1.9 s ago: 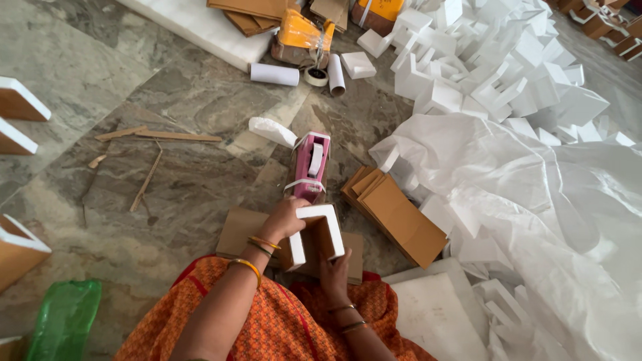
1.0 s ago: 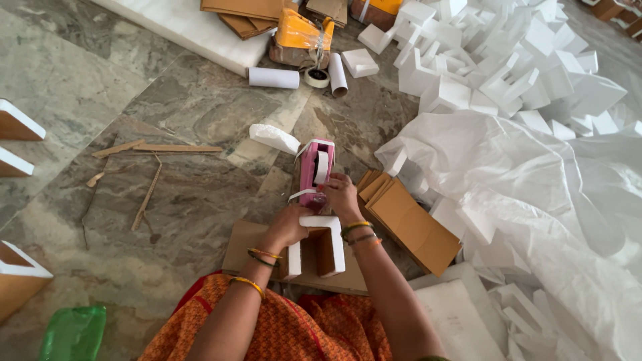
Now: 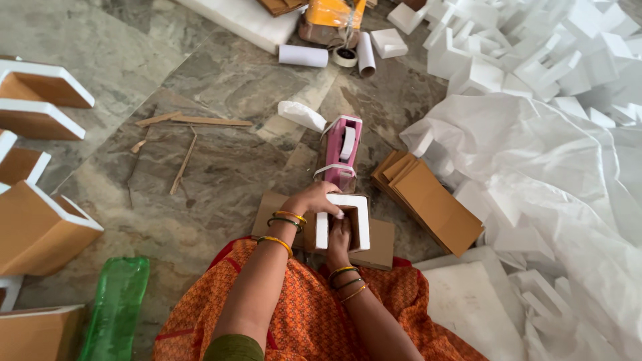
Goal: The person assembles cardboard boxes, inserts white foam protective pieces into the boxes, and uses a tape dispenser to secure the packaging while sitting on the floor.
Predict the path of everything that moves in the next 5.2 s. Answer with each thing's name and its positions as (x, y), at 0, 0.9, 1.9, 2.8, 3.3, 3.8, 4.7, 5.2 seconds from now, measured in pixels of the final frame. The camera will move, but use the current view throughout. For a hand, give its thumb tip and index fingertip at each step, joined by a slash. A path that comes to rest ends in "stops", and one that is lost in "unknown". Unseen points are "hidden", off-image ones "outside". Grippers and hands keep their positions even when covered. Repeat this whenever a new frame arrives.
cardboard-covered U-shaped foam piece: (343, 221) (342, 228) (354, 237) (376, 231) (388, 243) (386, 251) (378, 213) (371, 212)
left hand: (335, 211)/(339, 195) (337, 218)/(335, 201) (352, 222)/(349, 205) (362, 213)/(365, 199) (374, 229)/(366, 214) (376, 235)/(377, 221) (359, 242)/(361, 203) (359, 236)/(357, 221)
right hand: (337, 217)/(329, 215) (336, 261)/(333, 255) (360, 203)/(358, 207) (399, 226)/(389, 213) (385, 235)/(385, 227) (396, 240)/(390, 235) (400, 227)/(405, 209) (377, 242)/(378, 231)

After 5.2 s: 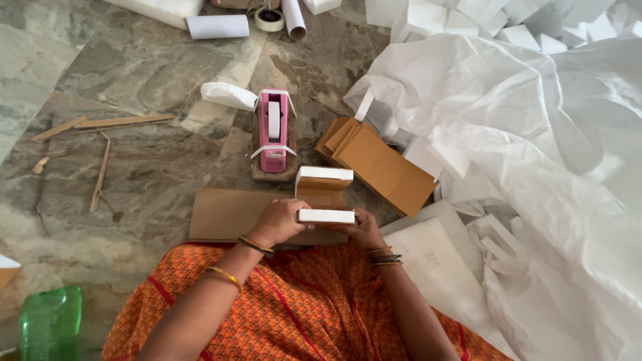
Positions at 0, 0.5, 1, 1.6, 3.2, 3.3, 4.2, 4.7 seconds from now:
cardboard-covered U-shaped foam piece: (324, 198) (327, 206) (321, 208) (332, 211) hidden hidden hidden hidden
white U-shaped foam piece: hidden hidden hidden hidden hidden hidden (310, 213) (292, 209)
long grey-brown cardboard strip: (259, 216) (259, 216) (259, 216) (259, 216) (259, 216) (259, 216) (251, 210) (244, 207)
left hand: (312, 226)/(308, 211) (305, 238)/(305, 216) (311, 195)/(307, 171) (313, 199)/(307, 186) (467, 342)/(485, 345) (460, 326)/(476, 330) (204, 184)/(196, 171) (205, 196)/(203, 196)
right hand: (338, 225)/(338, 213) (339, 240)/(341, 223) (334, 196)/(336, 178) (338, 203)/(349, 184) (416, 176)/(416, 163) (418, 170)/(417, 153) (331, 220)/(331, 200) (312, 226)/(309, 198)

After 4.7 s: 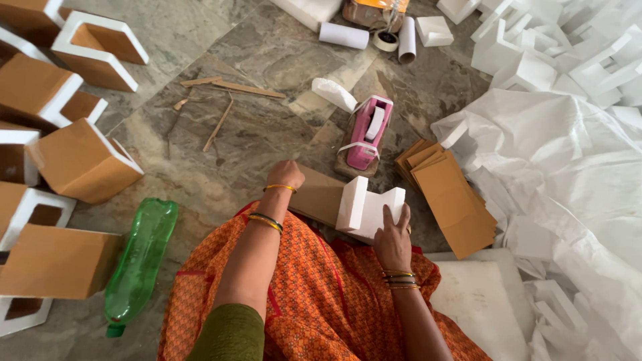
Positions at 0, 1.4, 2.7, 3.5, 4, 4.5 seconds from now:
long grey-brown cardboard strip: (321, 197) (343, 214) (349, 217) (351, 242) (351, 248) (356, 250)
orange-brown cardboard sheet: (452, 206) (452, 206) (452, 206) (452, 206) (452, 206) (466, 192)
left hand: (296, 175)/(293, 175) (355, 207)/(335, 182) (350, 201)/(341, 186) (368, 181)/(361, 178) (366, 179)/(355, 184) (370, 179)/(357, 185)
right hand: (382, 232)/(388, 207) (363, 232)/(389, 197) (383, 221)/(400, 190) (396, 206)/(408, 192) (410, 202)/(429, 184) (446, 224)/(483, 206)

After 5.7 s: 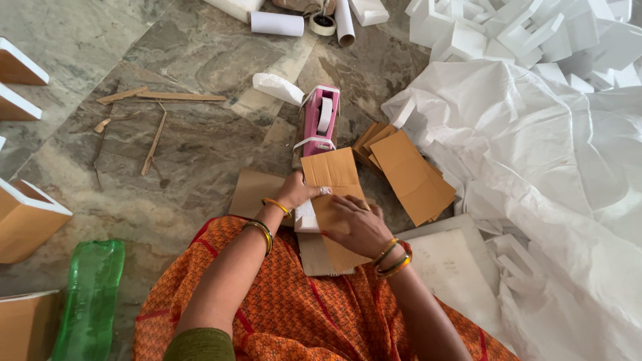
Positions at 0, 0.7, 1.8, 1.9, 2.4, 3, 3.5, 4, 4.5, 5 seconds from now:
white U-shaped foam piece: (305, 216) (320, 201) (327, 204) (327, 205) (328, 205) (329, 207) (331, 208) (328, 204) (325, 208) (329, 210)
left hand: (328, 192)/(321, 182) (324, 193)/(313, 176) (315, 200)/(302, 178) (316, 201)/(304, 175) (316, 204)/(304, 166) (323, 194)/(333, 171) (317, 188)/(334, 173) (321, 191)/(331, 172) (318, 195)/(330, 177) (321, 186)/(328, 178)
right hand: (325, 237)/(332, 207) (318, 257)/(328, 215) (319, 222)/(321, 223) (320, 219)/(317, 217) (350, 195)/(355, 193) (352, 195)/(356, 195) (355, 196)/(356, 196) (351, 214)/(343, 204) (339, 234)/(326, 215) (355, 168)/(348, 149)

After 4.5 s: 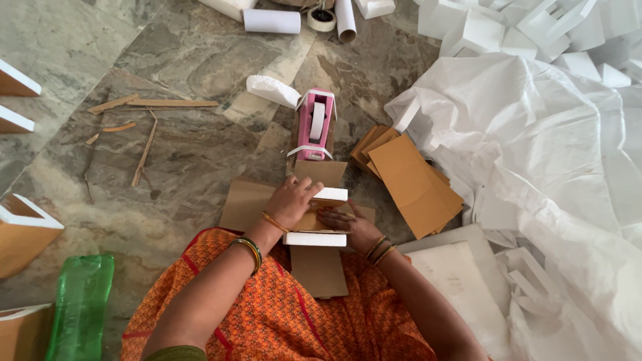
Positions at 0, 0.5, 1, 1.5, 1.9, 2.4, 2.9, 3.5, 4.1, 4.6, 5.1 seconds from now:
white U-shaped foam piece: (317, 217) (320, 220) (321, 213) (312, 211) (316, 206) (315, 210) (312, 207) (312, 207) (308, 206) (308, 209) (310, 212)
long grey-brown cardboard strip: (318, 263) (320, 266) (319, 264) (315, 262) (314, 255) stops
orange-brown cardboard sheet: (317, 217) (322, 219) (321, 213) (311, 207) (316, 203) (316, 208) (317, 205) (314, 204) (311, 206) (314, 208) (315, 212)
left hand: (309, 203)/(320, 185) (312, 195)/(320, 186) (320, 203)/(314, 160) (304, 173)/(295, 152) (301, 167)/(306, 171) (316, 185)/(315, 171) (307, 189)/(309, 177) (313, 189)/(318, 169) (320, 194)/(310, 176) (316, 196)/(314, 180) (314, 194)/(314, 183)
right hand: (333, 243)/(319, 223) (348, 175)/(340, 154) (342, 197)/(336, 177) (334, 192)/(328, 179) (332, 192)/(325, 175) (335, 191)/(331, 176) (330, 189)/(328, 173) (328, 151)/(328, 150) (328, 196)/(327, 201) (345, 179)/(340, 182) (327, 175)/(323, 175)

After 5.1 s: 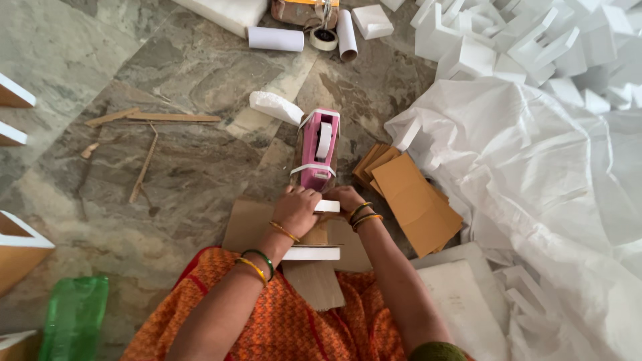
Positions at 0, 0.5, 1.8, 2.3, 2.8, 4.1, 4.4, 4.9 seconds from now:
white U-shaped foam piece: (312, 231) (315, 226) (328, 232) (335, 239) (331, 234) (334, 236) (333, 235) (335, 246)
long grey-brown cardboard strip: (312, 278) (315, 274) (323, 282) (327, 289) (325, 287) (326, 289) (327, 288) (328, 293)
orange-brown cardboard sheet: (316, 231) (317, 224) (327, 233) (332, 237) (329, 230) (331, 231) (330, 231) (332, 245)
left hand: (317, 213)/(317, 203) (309, 201)/(316, 197) (316, 226)/(313, 210) (313, 160)/(305, 173) (327, 200)/(325, 197) (324, 181)/(318, 188) (320, 184)/(314, 188) (323, 204)/(312, 195)
right hand: (327, 192)/(324, 193) (336, 217)/(335, 192) (333, 223)/(337, 194) (335, 220)/(335, 202) (334, 218)/(333, 198) (335, 220)/(335, 202) (335, 220)/(335, 202) (343, 235)/(341, 216)

